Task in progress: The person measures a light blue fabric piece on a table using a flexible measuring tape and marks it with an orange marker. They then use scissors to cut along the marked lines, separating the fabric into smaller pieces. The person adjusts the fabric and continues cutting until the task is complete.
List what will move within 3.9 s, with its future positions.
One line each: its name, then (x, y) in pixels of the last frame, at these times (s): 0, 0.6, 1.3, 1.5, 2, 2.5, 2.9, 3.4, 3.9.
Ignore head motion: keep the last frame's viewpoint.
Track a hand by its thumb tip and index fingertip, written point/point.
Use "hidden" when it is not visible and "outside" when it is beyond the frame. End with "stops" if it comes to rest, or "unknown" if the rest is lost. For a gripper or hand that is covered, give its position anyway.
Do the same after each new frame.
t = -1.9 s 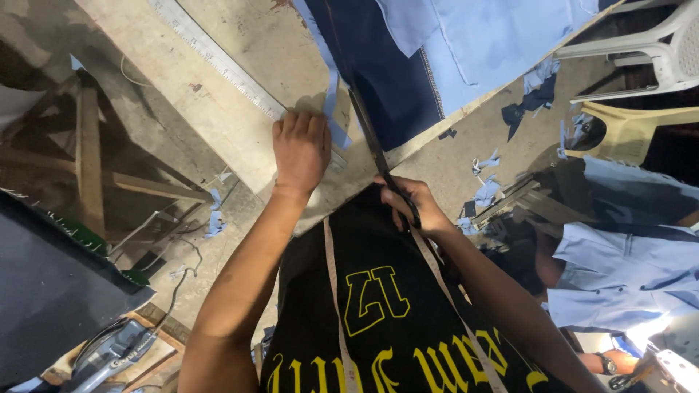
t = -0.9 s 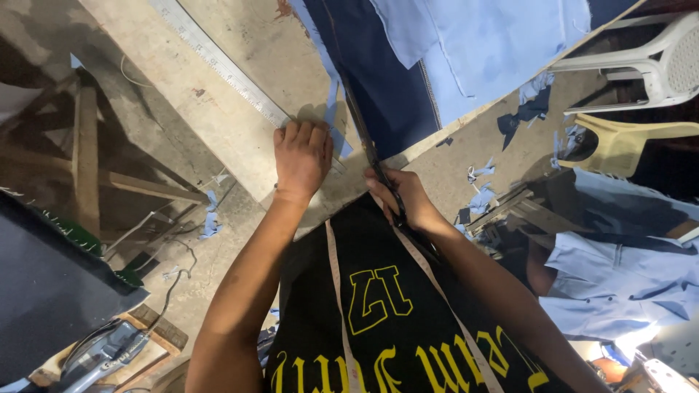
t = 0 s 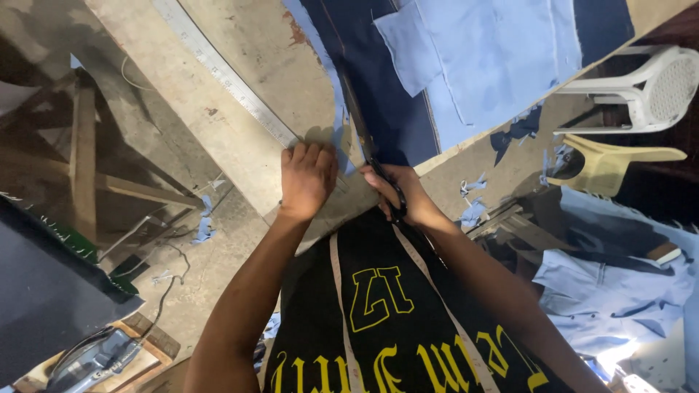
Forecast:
large black-handled scissors: (368, 148) (363, 110) (360, 82) (362, 77) (347, 47) (333, 15) (323, 2) outside (409, 170)
light blue fabric strip: (337, 104) (337, 104) (337, 104) (337, 104) (337, 104) (337, 104) (337, 104) (337, 104) (330, 89)
thin navy fabric strip: hidden hidden hidden (327, 68) (327, 68) (327, 68) (327, 68) (327, 68) (283, 28)
left hand: (332, 155)/(328, 157) (331, 146)/(327, 153) (340, 97)/(331, 87) (321, 42)/(313, 27) (311, 35)/(313, 27) (309, 32)/(312, 28) (311, 42)/(313, 35) (313, 41)/(315, 40) (286, 91)/(281, 92)
right hand: (367, 172)/(363, 181) (371, 134)/(362, 143) (372, 116)/(367, 117) (375, 109)/(368, 110) (363, 76)/(354, 85) (349, 41)/(343, 56) (337, 28)/(339, 45) (321, 17)/(342, 48) (400, 193)/(389, 206)

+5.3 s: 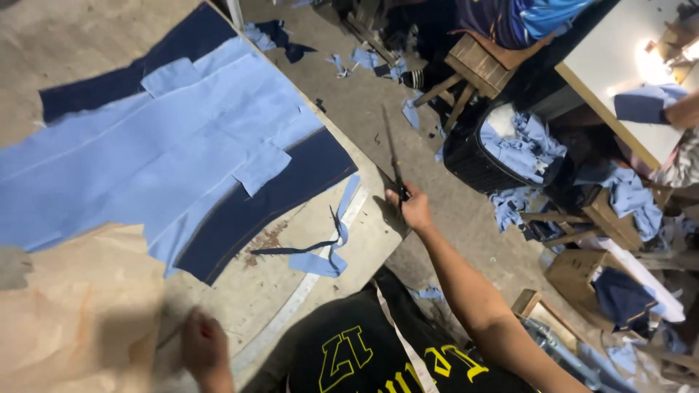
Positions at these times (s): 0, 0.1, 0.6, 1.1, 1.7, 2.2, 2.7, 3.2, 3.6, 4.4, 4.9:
large black-handled scissors: (398, 175) (401, 173) (415, 172) stops
orange marker: (205, 331) (216, 337) (223, 336) stops
left hand: (205, 317)/(195, 307) (213, 323)/(207, 313) (219, 321)/(218, 317) stops
right hand: (387, 191)/(394, 183) (390, 188)/(400, 181) (404, 178)/(407, 194) (404, 177)/(407, 193) (403, 178)/(404, 188) (403, 178)/(405, 188) (404, 178)/(406, 191) stops

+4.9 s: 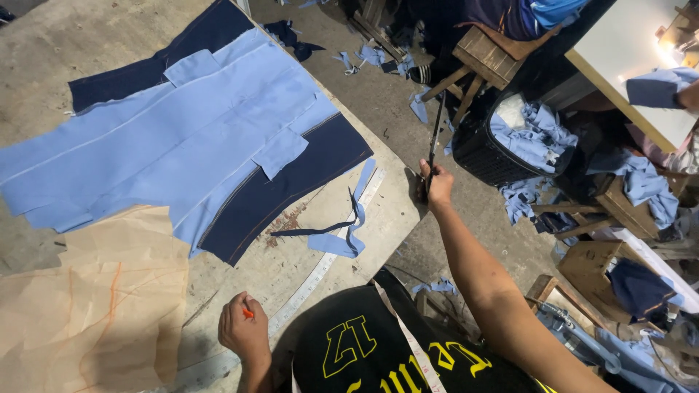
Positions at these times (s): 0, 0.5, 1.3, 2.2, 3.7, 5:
large black-handled scissors: (431, 154) (431, 154) (432, 155) (432, 158) (434, 156) (334, 129)
light blue and navy garment: (185, 143) (185, 143) (185, 143) (185, 143) (185, 143) (182, 129)
left hand: (244, 297)/(245, 295) (244, 298)/(246, 295) (244, 298)/(247, 296) (245, 304)/(242, 290) (171, 377)/(177, 377) (188, 208)/(175, 187)
right hand: (421, 159)/(424, 174) (420, 159)/(424, 173) (422, 159)/(422, 170) (429, 164)/(430, 170) (423, 159)/(424, 173) (339, 154)/(342, 140)

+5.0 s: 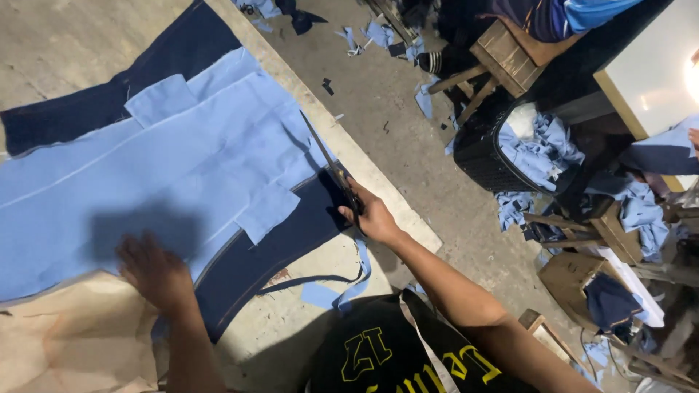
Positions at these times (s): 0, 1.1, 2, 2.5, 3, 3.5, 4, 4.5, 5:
large black-handled scissors: (337, 175) (417, 280) (400, 268) (401, 270) (397, 261) (389, 253) (381, 241) (370, 227) (361, 219)
light blue and navy garment: (153, 186) (182, 215) stops
left hand: (163, 255)/(147, 233) (303, 207)/(305, 188) stops
right hand: (341, 209)/(345, 185) (429, 317)/(426, 302) (409, 298)/(402, 292) (408, 298)/(410, 300) (400, 286)/(405, 291) (392, 276)/(398, 281) (384, 266)/(390, 270) (376, 257)/(384, 261) (364, 246)/(370, 249)

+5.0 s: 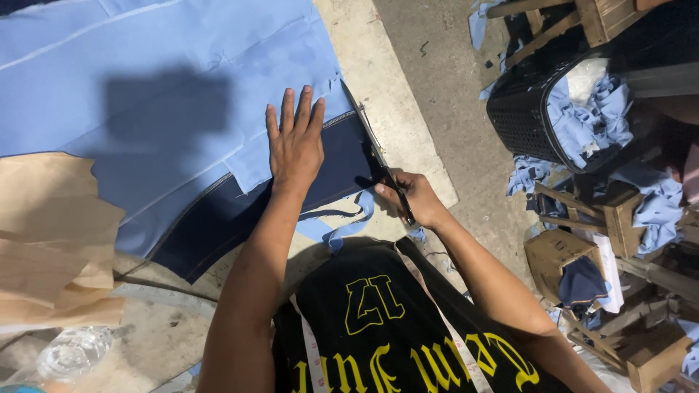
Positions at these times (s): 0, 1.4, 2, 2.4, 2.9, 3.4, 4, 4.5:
large black-handled scissors: (379, 154) (358, 116) (350, 101) (343, 87) (333, 70) (324, 53) (312, 32) (303, 16)
right hand: (375, 186)/(381, 191) (359, 156)/(365, 163) (346, 141)/(356, 148) (338, 123)/(349, 133) (326, 104)/(342, 119) (315, 84)/(333, 99) (294, 62)/(320, 83) (287, 48)/(315, 74)

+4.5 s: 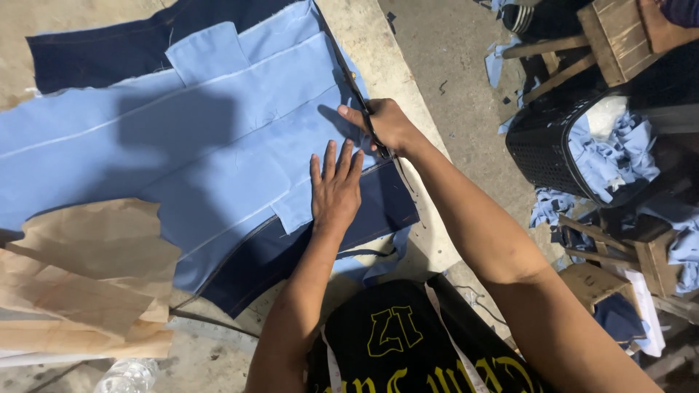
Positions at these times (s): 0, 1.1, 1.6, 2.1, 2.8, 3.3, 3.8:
large black-handled scissors: (353, 83) (342, 65) (361, 90) (345, 62) (332, 39) (481, 154) (518, 222)
narrow blue hem trimming: (362, 85) (362, 85) (362, 85) (362, 85) (362, 85) (362, 85) (487, 274)
left hand: (356, 174)/(362, 152) (355, 175)/(361, 152) (357, 174)/(361, 153) (355, 176)/(361, 153) (355, 176)/(361, 154) (354, 174)/(362, 152) (441, 300)/(462, 281)
right hand: (338, 110)/(359, 129) (329, 85)/(348, 101) (349, 112)/(365, 126) (330, 92)/(353, 109) (313, 60)/(340, 83) (471, 173)/(476, 184) (505, 242)/(499, 245)

